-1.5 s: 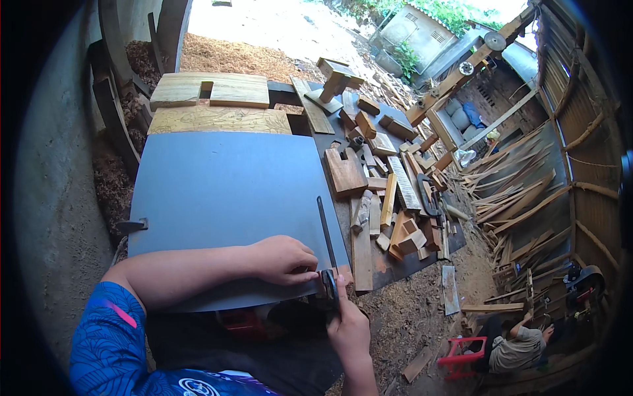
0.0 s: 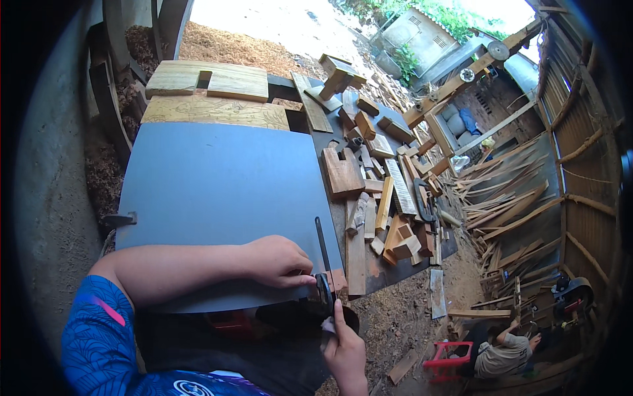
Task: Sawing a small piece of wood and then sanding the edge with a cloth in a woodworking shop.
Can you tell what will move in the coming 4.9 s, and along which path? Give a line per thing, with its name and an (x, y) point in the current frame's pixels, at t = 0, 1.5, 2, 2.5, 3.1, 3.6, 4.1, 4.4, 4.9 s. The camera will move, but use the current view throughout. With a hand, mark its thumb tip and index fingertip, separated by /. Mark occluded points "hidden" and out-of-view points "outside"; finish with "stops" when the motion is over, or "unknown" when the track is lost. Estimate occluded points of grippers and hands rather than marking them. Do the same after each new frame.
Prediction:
thin dark hacksaw blade: (325, 261) (324, 252) (329, 270) (331, 272) (326, 255) (326, 251) (325, 249) (330, 285) (331, 284)
small pale cloth: (327, 327) (322, 326) (322, 338) (320, 338) (316, 325) (316, 324) (316, 325) (322, 351) (324, 352)
right hand: (330, 329)/(337, 296) (330, 327)/(336, 296) (330, 342)/(339, 313) (325, 340)/(336, 314) (322, 325)/(332, 298) (324, 323)/(332, 295) (325, 325)/(332, 296) (328, 354)/(333, 329) (331, 354)/(345, 329)

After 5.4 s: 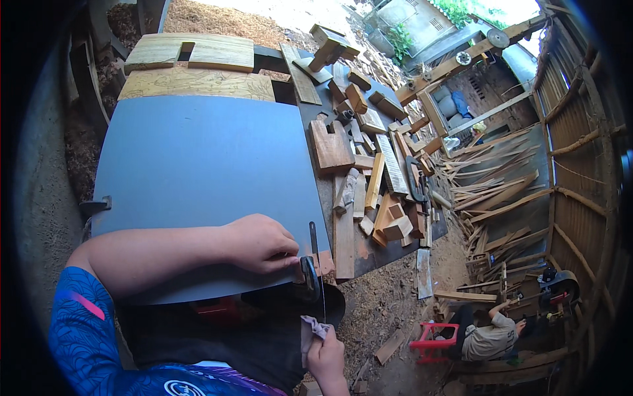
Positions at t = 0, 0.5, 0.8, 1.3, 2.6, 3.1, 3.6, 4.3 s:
thin dark hacksaw blade: (318, 263) (316, 259) (310, 243) (310, 238) (319, 227) (319, 226) (314, 231) (303, 256)
small pale cloth: (313, 330) (310, 327) (306, 311) (309, 308) (305, 313) (304, 314) (301, 312) (280, 305)
left hand: (294, 265)/(285, 258) (293, 263)/(286, 257) (287, 260)/(282, 254) (290, 261)/(282, 254) (292, 261)/(282, 254) (292, 263)/(281, 257) (288, 263)/(282, 257) (282, 257)/(282, 252)
right hand: (316, 334)/(315, 327) (318, 328)/(311, 324) (309, 315)/(305, 313) (310, 312)/(306, 309) (314, 300)/(305, 304) (315, 299)/(306, 302) (310, 302)/(302, 308) (284, 299)/(281, 295)

